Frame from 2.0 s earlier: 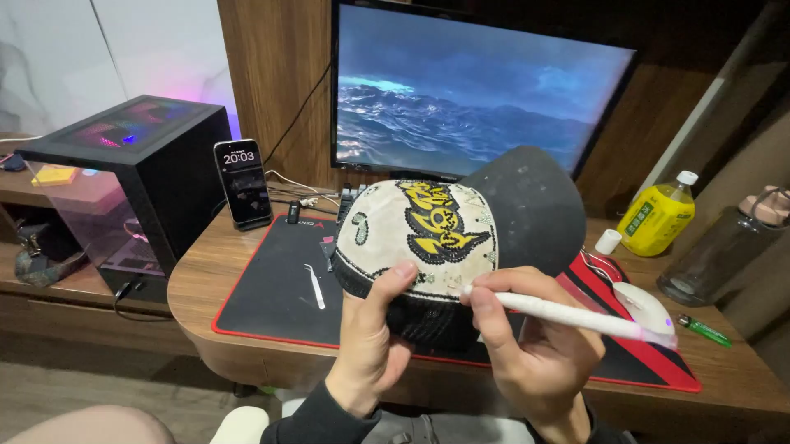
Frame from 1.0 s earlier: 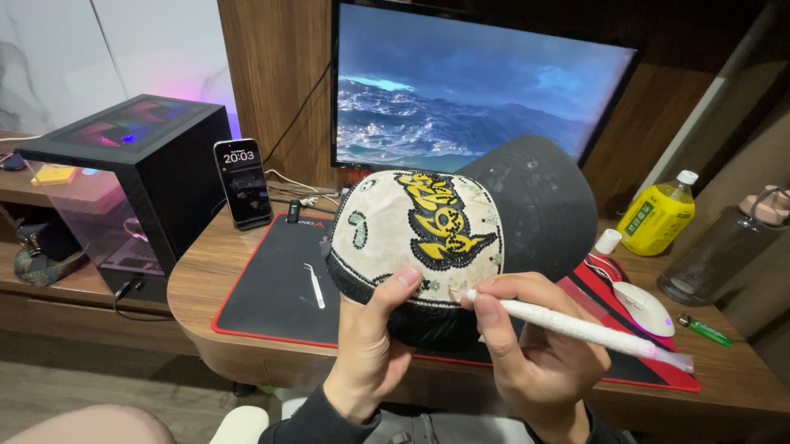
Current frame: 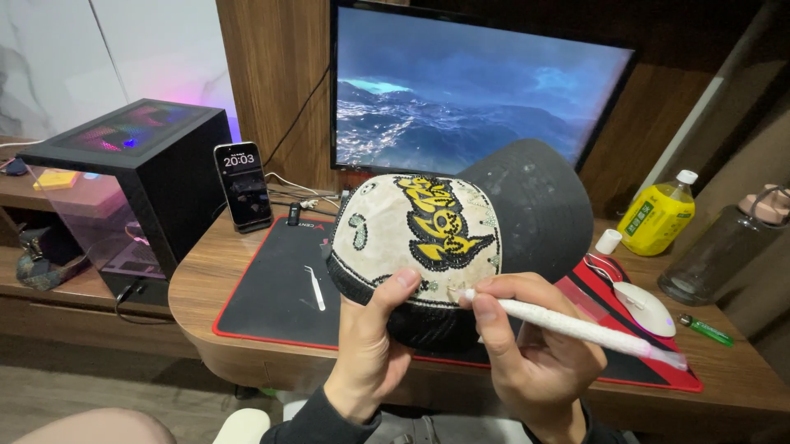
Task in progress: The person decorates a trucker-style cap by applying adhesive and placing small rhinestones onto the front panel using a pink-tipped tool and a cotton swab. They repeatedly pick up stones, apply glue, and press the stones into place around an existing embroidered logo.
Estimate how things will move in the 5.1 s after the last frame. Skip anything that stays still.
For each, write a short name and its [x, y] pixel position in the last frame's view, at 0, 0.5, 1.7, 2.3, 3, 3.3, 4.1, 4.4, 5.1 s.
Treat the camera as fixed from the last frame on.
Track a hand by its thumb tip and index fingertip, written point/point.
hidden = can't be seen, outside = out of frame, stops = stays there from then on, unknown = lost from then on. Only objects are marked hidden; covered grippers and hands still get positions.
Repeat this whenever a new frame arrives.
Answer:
black and cream trucker cap: [454, 241] [424, 247] [403, 266] [401, 263] [291, 195] [261, 187] [270, 190] [275, 190] [287, 192]
white pen tool with pink tip: [574, 327] [664, 262] hidden [433, 316] [433, 316] [433, 316] [443, 249] [430, 264] [419, 267]
left hand: [413, 272]/[392, 211] [382, 247]/[380, 211] [365, 253]/[359, 232] [360, 245]/[356, 228] [257, 201]/[266, 181] [223, 195]/[230, 172] [230, 196]/[239, 176] [235, 197]/[245, 176] [248, 197]/[257, 178]
right hand: [484, 296]/[485, 291] [592, 233]/[589, 236] [449, 287]/[449, 280] [467, 284]/[470, 279] [464, 289]/[456, 279] [440, 293]/[432, 285] [421, 262]/[425, 262] [405, 272]/[406, 276] [398, 277]/[401, 284]

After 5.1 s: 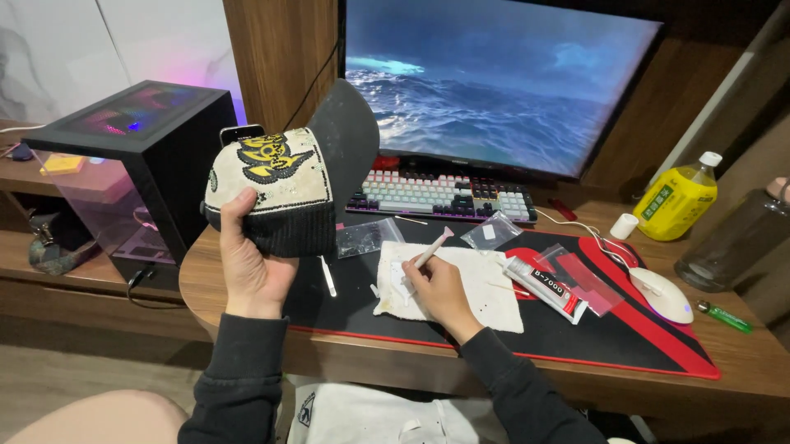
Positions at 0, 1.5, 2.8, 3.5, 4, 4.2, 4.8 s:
black and cream trucker cap: [290, 176] [478, 243] [478, 239] [455, 241] [289, 150] [286, 159] [299, 162]
white pen tool with pink tip: [427, 253] [677, 318] [665, 312] [672, 304] [498, 236] [459, 240] [443, 238]
left hand: [250, 182]/[259, 162] [436, 263]/[422, 205] [438, 265]/[427, 206] [406, 241]/[402, 195] [250, 164]/[264, 137] [243, 169]/[253, 143] [249, 170]/[261, 146]
right hand: [405, 263]/[408, 269] [517, 279]/[514, 279] [507, 277]/[505, 277] [539, 272]/[533, 276] [448, 240]/[444, 250] [425, 244]/[425, 254] [415, 246]/[414, 249]

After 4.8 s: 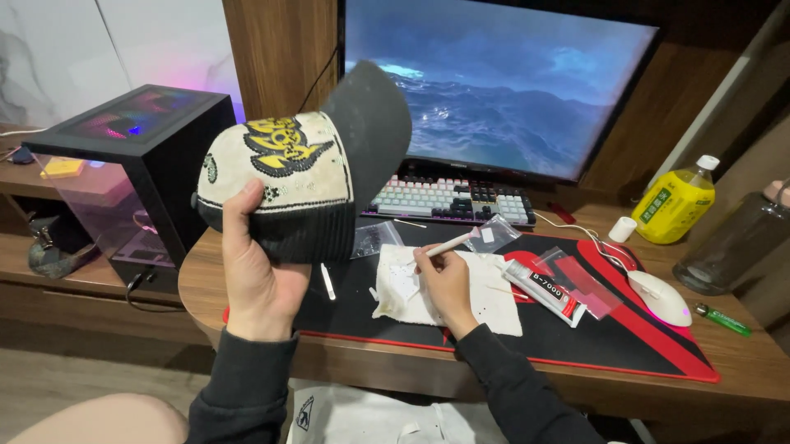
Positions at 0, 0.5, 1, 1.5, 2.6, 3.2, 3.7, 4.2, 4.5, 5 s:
black and cream trucker cap: [302, 170] [312, 197] [321, 200] [328, 188] [343, 192] [342, 191] [406, 215] [464, 243] stops
white pen tool with pink tip: [447, 245] [433, 242] [438, 239] [437, 239] [428, 242] [442, 239] [652, 252] [624, 304] [626, 313] [615, 314]
left hand: [252, 179]/[264, 153] [267, 193]/[253, 160] [275, 190]/[257, 154] [284, 184]/[279, 151] [303, 190]/[291, 155] [303, 189]/[289, 153] [369, 217]/[351, 173] [425, 261]/[410, 201] stops
right hand: [417, 252]/[416, 255] [407, 251]/[413, 253] [415, 248]/[421, 253] [414, 247]/[420, 253] [402, 253]/[408, 261] [415, 243]/[416, 249] [587, 247]/[577, 253] [529, 273]/[524, 278] [522, 281]/[522, 279] [513, 283]/[515, 279]

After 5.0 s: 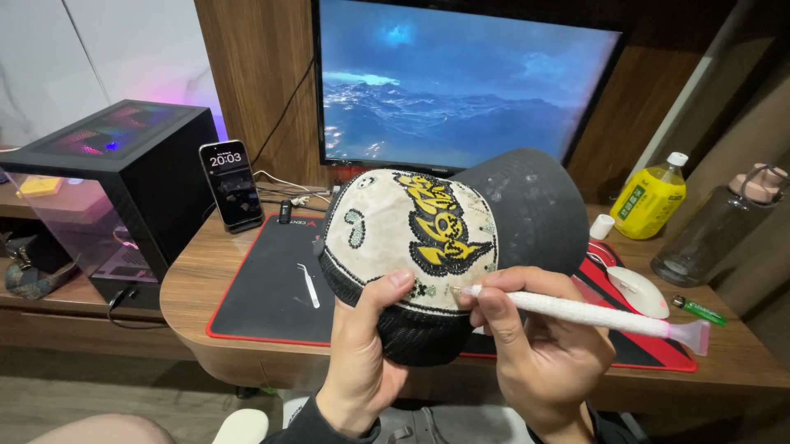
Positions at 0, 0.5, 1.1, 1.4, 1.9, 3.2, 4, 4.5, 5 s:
white pen tool with pink tip: [586, 314] [583, 312] [580, 307] [578, 307] [586, 307] [571, 299] [571, 303] [568, 299] [585, 266]
right hand: [489, 288]/[491, 284] [485, 287]/[488, 283] [485, 285]/[484, 282] [484, 286]/[484, 282] [488, 280]/[490, 275] [480, 280]/[479, 278] [479, 280]/[478, 279] [477, 277]/[476, 280] [511, 263]/[503, 268]

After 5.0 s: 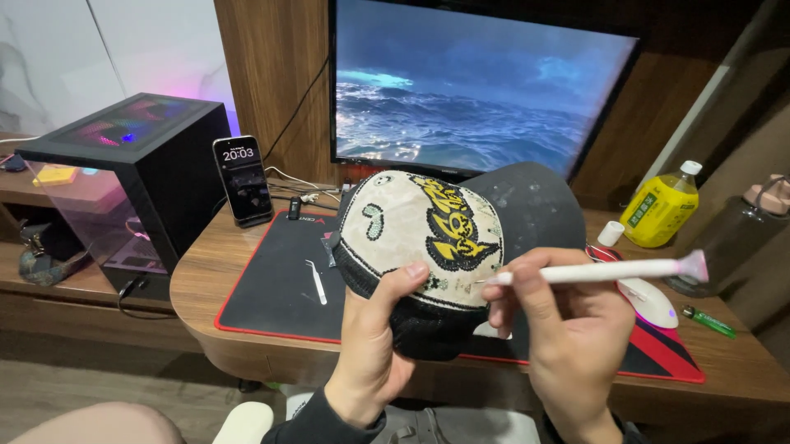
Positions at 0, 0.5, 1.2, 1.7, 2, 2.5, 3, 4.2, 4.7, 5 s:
black and cream trucker cap: [452, 253] [441, 257] [437, 255] [437, 257] [441, 255] [439, 255] [439, 253] [438, 254] [430, 250] [428, 252]
white pen tool with pink tip: [599, 271] [577, 264] [570, 274] [568, 273] [572, 270] [568, 274] [570, 273] [570, 290] [564, 330] [567, 308]
left hand: [420, 267]/[402, 207] [463, 286]/[450, 256] [472, 294]/[477, 295] [460, 289]/[450, 267] [478, 294]/[481, 288] [468, 286]/[467, 284] [476, 299]/[480, 287] [468, 295]/[461, 283] [447, 281]/[436, 259] [438, 271]/[427, 247]
right hand: [524, 266]/[515, 270] [543, 269]/[525, 270] [534, 284]/[516, 277] [534, 282]/[515, 281] [541, 276]/[519, 274] [531, 283]/[512, 278] [526, 279]/[512, 275] [537, 290]/[509, 305] [484, 332]/[493, 333] [503, 320]/[511, 304]

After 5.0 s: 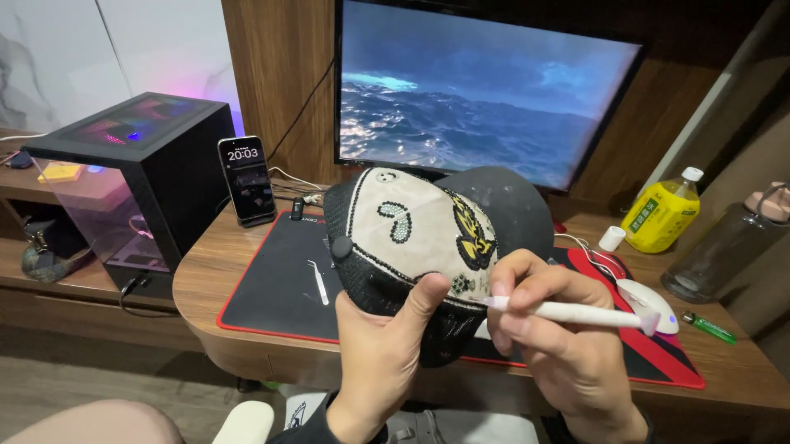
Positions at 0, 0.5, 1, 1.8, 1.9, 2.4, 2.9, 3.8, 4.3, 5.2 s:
black and cream trucker cap: [432, 254] [428, 252] [435, 251] [437, 251] [437, 251] [235, 169] [249, 172] [260, 177] [295, 188] [485, 273]
white pen tool with pink tip: [570, 312] [566, 300] [575, 323] [575, 315] [575, 315] [510, 239] [436, 250] [428, 261] [476, 240] [649, 294]
left hand: [442, 273]/[431, 249] [461, 289]/[448, 262] [464, 294]/[452, 271] [466, 290]/[455, 262] [466, 290]/[454, 263] [177, 185]/[194, 159] [176, 185]/[209, 154] [192, 182]/[218, 146] [245, 185]/[265, 177] [416, 265]/[422, 229]
right hand: [506, 323]/[515, 307] [519, 313]/[517, 296] [510, 332]/[518, 320] [517, 325]/[536, 329] [515, 325]/[539, 328] [470, 244]/[463, 250] [413, 261]/[412, 272] [409, 274]/[410, 282] [443, 246]/[442, 255] [546, 271]/[538, 285]

